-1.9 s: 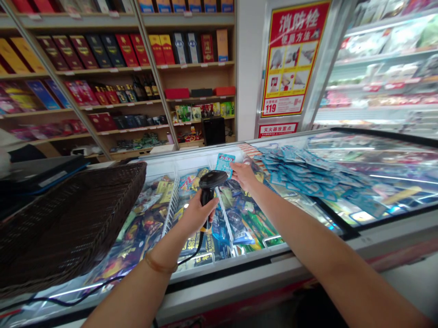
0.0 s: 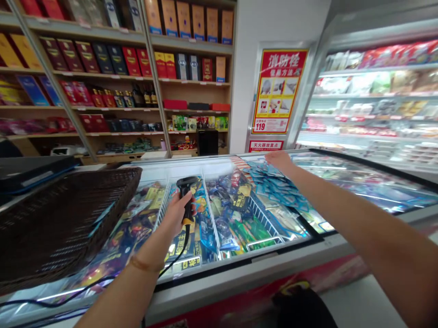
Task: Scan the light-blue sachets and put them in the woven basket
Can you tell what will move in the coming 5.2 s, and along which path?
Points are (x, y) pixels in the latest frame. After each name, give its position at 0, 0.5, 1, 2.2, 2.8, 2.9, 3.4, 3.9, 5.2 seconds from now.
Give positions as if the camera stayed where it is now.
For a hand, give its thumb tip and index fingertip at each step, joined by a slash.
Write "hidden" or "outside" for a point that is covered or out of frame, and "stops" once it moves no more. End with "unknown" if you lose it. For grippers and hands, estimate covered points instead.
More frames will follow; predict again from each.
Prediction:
black handheld barcode scanner: (186, 193) (185, 196) (190, 198) (190, 196) (192, 197) (192, 197) (193, 197) (100, 194) (178, 195)
light-blue sachet: hidden hidden hidden (203, 177) (201, 177) (200, 177) (201, 177) (160, 179) (107, 206)
left hand: (194, 191)/(188, 195) (194, 198)/(188, 200) (198, 200)/(193, 203) (201, 203)/(193, 208) (203, 205)/(194, 208) (204, 206)/(194, 209) (204, 206)/(195, 208) (119, 188)/(112, 199) (188, 195)/(182, 201)
right hand: (264, 160)/(263, 161) (290, 171)/(299, 171) unknown

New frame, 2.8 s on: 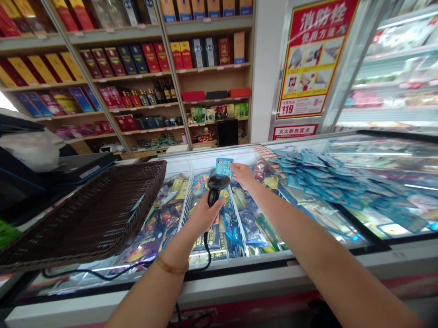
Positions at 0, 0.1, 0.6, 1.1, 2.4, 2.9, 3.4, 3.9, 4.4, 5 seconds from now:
black handheld barcode scanner: (216, 190) (216, 189) (217, 189) (130, 186) (201, 187) (202, 186) (204, 187) (210, 189) stops
light-blue sachet: (224, 168) (224, 167) (224, 168) (181, 171) (138, 197) stops
light-blue sachet: hidden hidden hidden hidden hidden hidden (265, 149) (228, 167) stops
left hand: (228, 198)/(218, 201) (229, 199)/(218, 201) (229, 199)/(219, 200) (145, 180)/(141, 191) (212, 187)/(206, 193) (213, 188)/(207, 193) (215, 189)/(210, 193) (223, 193)/(216, 198) (230, 200)/(222, 200) (225, 193)/(218, 199)
right hand: (226, 162)/(233, 170) (225, 162)/(233, 171) (226, 163)/(233, 171) (191, 168)/(191, 167) unknown

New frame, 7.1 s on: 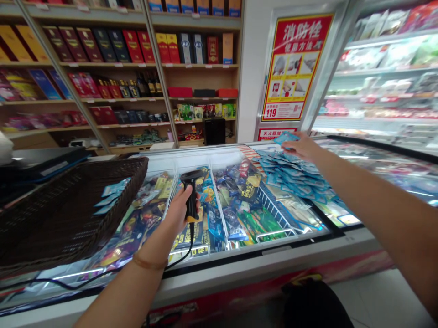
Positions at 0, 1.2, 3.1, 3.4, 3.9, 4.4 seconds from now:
black handheld barcode scanner: (190, 188) (201, 187) (112, 188) (204, 178) (211, 182) (213, 183)
light-blue sachet: hidden (209, 166) (79, 220) stops
left hand: (194, 185)/(194, 190) (214, 198)/(205, 197) (123, 175)/(124, 187) (212, 177)/(207, 183) (220, 187)/(215, 192) (220, 187)/(216, 192)

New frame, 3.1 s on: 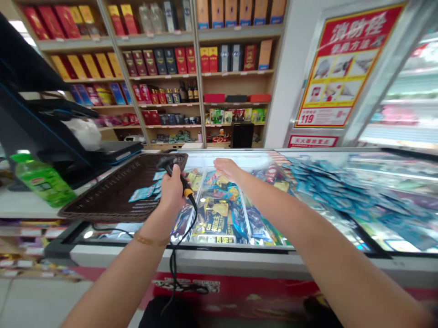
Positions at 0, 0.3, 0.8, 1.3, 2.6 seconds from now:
black handheld barcode scanner: (172, 171) (239, 173) (245, 178) (246, 179) (250, 184)
light-blue sachet: hidden hidden hidden (297, 147) (258, 165)
left hand: (180, 163)/(179, 172) (247, 173)/(240, 179) (254, 183)/(247, 188) (254, 183)/(248, 188) (261, 193)/(251, 194)
right hand: (218, 163)/(221, 161) (275, 164)/(274, 162) (325, 167)/(337, 169) (286, 151)/(287, 152) (256, 165)/(258, 169)

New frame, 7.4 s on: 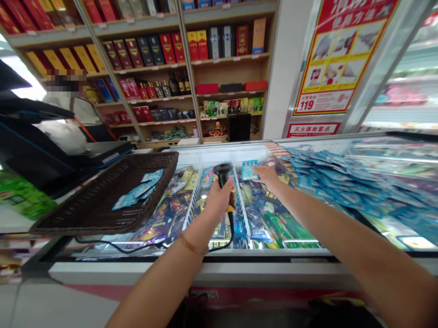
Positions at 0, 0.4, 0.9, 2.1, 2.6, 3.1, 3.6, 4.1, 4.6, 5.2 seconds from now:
black handheld barcode scanner: (223, 178) (131, 175) (164, 176) (222, 182) (228, 186) (233, 184) (243, 183) (245, 185) (240, 183) (116, 186)
light-blue sachet: (250, 169) (180, 161) (149, 178) (149, 178) (149, 178) (149, 178) (149, 178) (149, 178) (149, 178) hidden
light-blue sachet: hidden hidden hidden hidden (251, 176) (254, 170) (257, 162) (257, 160) (255, 164) (159, 163)
left hand: (234, 176)/(227, 184) (144, 170)/(139, 176) (174, 172)/(172, 176) (233, 182)/(226, 187) (240, 187)/(233, 190) (244, 190)/(236, 192) (255, 199)/(244, 195) (254, 202)/(245, 199) (251, 194)/(241, 194) (119, 174)/(123, 184)
right hand: (248, 165)/(252, 170) (183, 161)/(186, 162) (209, 170)/(210, 168) (271, 164)/(274, 165) (250, 173)/(259, 171) unknown

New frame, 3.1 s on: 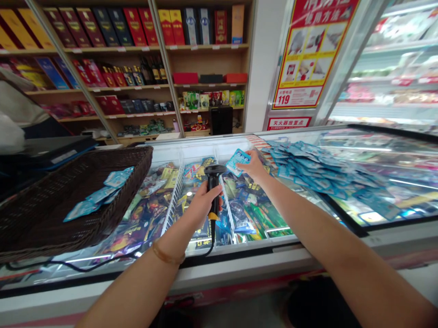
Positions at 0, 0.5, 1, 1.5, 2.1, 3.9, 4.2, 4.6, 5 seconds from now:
black handheld barcode scanner: (214, 179) (224, 177) (226, 179) (221, 178) (58, 193) (219, 180) (226, 180) stops
light-blue sachet: (236, 163) (239, 155) (238, 153) (236, 157) (125, 161) hidden hidden hidden hidden
light-blue sachet: hidden hidden hidden hidden hidden (243, 153) (229, 158) (232, 157) (233, 158)
left hand: (225, 185)/(218, 188) (236, 194)/(226, 191) (236, 197)/(227, 194) (232, 188)/(222, 190) (61, 178)/(69, 190) (232, 182)/(223, 188) (240, 189)/(229, 191) stops

